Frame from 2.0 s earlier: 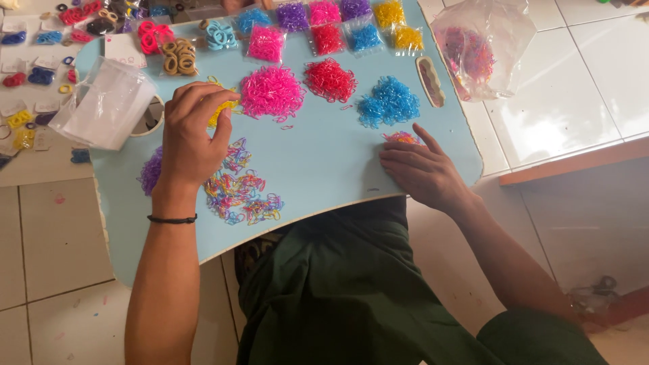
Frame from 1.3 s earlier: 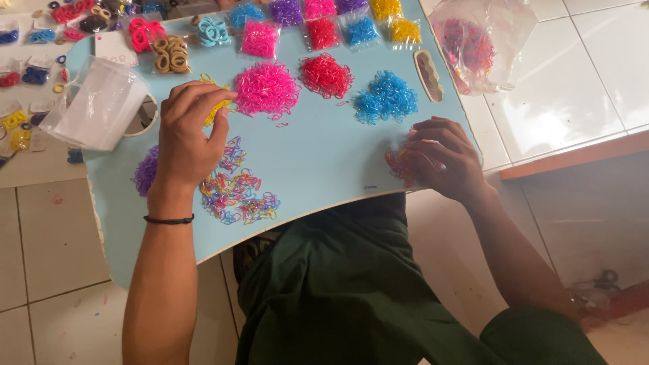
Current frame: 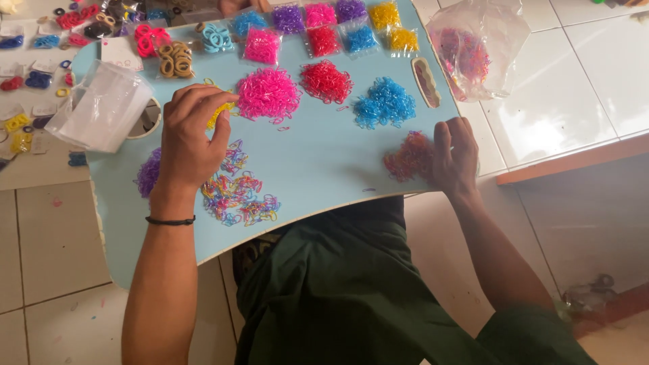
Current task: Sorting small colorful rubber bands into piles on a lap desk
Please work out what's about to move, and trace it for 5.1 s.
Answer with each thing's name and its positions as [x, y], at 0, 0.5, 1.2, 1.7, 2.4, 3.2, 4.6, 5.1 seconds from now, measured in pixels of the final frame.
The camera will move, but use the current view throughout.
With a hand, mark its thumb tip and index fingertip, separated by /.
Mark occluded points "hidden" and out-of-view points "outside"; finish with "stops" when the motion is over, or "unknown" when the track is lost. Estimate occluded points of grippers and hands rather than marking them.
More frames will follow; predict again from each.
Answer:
left hand: [222, 111]/[237, 98] [222, 114]/[234, 98] [209, 106]/[217, 89] [229, 120]/[235, 103] [244, 144]/[237, 146] [251, 153]/[238, 150] [245, 146]/[236, 150] [248, 146]/[236, 150]
right hand: [442, 123]/[442, 140] [360, 183]/[372, 138] [231, 199]/[209, 169] [267, 150]/[255, 142] [278, 145]/[264, 153] [276, 162]/[263, 166] [273, 166]/[254, 162] [280, 163]/[266, 167]

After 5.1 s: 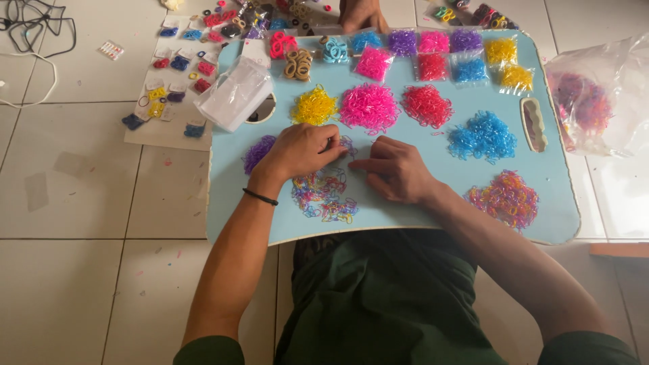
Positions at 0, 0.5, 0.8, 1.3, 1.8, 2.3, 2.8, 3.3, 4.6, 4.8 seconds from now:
left hand: [342, 148]/[330, 149] [336, 165]/[331, 158] [336, 160]/[331, 153] [339, 153]/[330, 150] [338, 160]/[327, 154] [331, 148]/[317, 153] [323, 131]/[309, 145] [327, 157]/[313, 158] [340, 174]/[318, 165] [341, 154]/[323, 155]
right hand: [367, 169]/[354, 170] [369, 168]/[360, 169] [359, 172]/[346, 169] [375, 165]/[364, 168] [363, 177]/[348, 170] [355, 193]/[335, 180] [350, 188]/[327, 166] [372, 176]/[355, 178] [357, 196]/[335, 190] [354, 198]/[333, 194]

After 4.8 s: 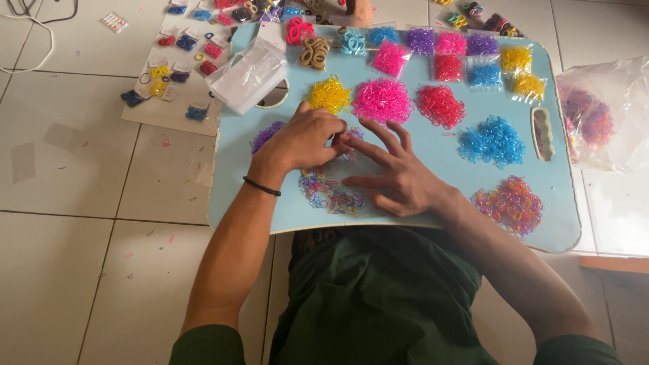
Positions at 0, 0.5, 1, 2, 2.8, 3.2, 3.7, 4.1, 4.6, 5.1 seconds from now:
left hand: [351, 148]/[333, 147] [342, 149]/[328, 151] [346, 163]/[336, 158] [351, 163]/[336, 158] [353, 164]/[337, 158] [350, 164]/[337, 158] [350, 159]/[337, 157] [350, 136]/[335, 141] [339, 122]/[326, 131] [332, 114]/[311, 139]
right hand: [366, 191]/[343, 186] [369, 180]/[349, 176] [375, 173]/[355, 175] [378, 174]/[355, 173] [380, 172]/[366, 174] [376, 173]/[357, 172] [395, 161]/[383, 166] [391, 160]/[376, 163] [378, 164]/[359, 160] [351, 192]/[335, 167]

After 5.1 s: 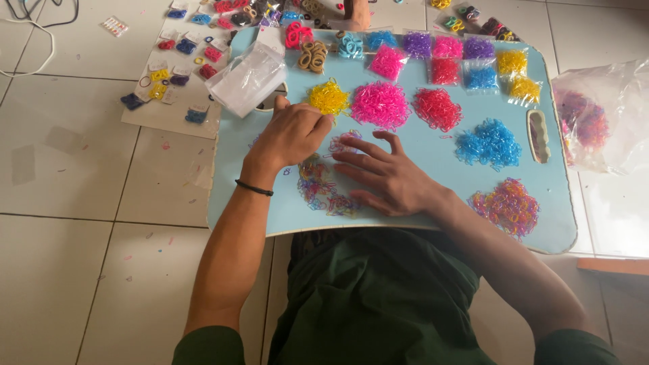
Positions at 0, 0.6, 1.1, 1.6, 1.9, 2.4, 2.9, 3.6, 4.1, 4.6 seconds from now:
left hand: [332, 116]/[311, 141] [320, 97]/[311, 126] [325, 102]/[316, 131] [345, 141]/[328, 149] [334, 117]/[319, 131] [331, 113]/[317, 129] [332, 114]/[319, 130] [332, 156]/[319, 154] [343, 154]/[326, 152] [342, 145]/[330, 146]
right hand: [350, 193]/[334, 168] [337, 175]/[332, 151] [357, 177]/[349, 164] [382, 174]/[382, 170] [343, 188]/[330, 170] [343, 189]/[336, 163] [344, 192]/[336, 165] [352, 196]/[344, 171] [382, 175]/[385, 171] [373, 201]/[340, 194]

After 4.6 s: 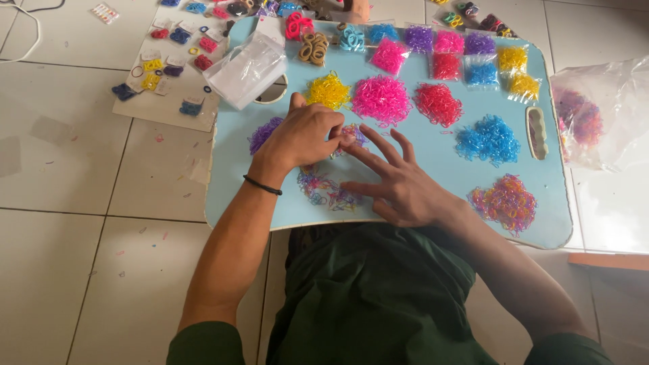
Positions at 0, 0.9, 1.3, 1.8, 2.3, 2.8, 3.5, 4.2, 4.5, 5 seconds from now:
left hand: [344, 139]/[332, 141] [346, 148]/[333, 146] [342, 144]/[328, 146] [336, 142]/[324, 145] [358, 154]/[337, 153] [357, 156]/[336, 151] [347, 139]/[335, 142] [338, 129]/[327, 138] [331, 122]/[322, 131] [325, 126]/[324, 136]
right hand: [376, 197]/[342, 189] [392, 183]/[362, 174] [399, 180]/[374, 174] [369, 186]/[341, 178] [387, 172]/[363, 169] [388, 174]/[359, 170] [385, 188]/[364, 182] [373, 193]/[335, 194] [370, 185]/[334, 181] [363, 181]/[324, 174]

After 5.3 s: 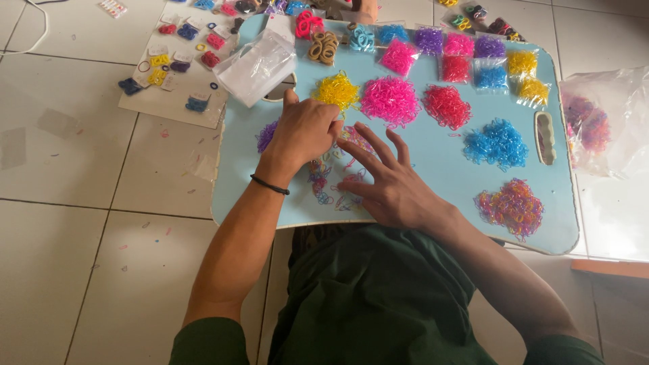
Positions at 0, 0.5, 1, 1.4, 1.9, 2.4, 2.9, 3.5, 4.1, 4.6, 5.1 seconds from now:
left hand: [334, 123]/[329, 134] [330, 123]/[329, 135] [333, 123]/[329, 134] [334, 120]/[327, 130] [340, 122]/[327, 134] [364, 156]/[349, 155] [365, 175]/[348, 158] [356, 168]/[345, 161] [355, 128]/[341, 134] [345, 107]/[332, 117] [334, 85]/[322, 97]
right hand: [372, 189]/[341, 186] [365, 186]/[337, 182] [339, 180]/[342, 179] [342, 177]/[350, 172] [382, 162]/[384, 159] [411, 168]/[407, 163] [379, 187]/[364, 185] [401, 180]/[395, 177] [360, 189]/[358, 186] [364, 155]/[344, 148] [350, 152]/[326, 141]

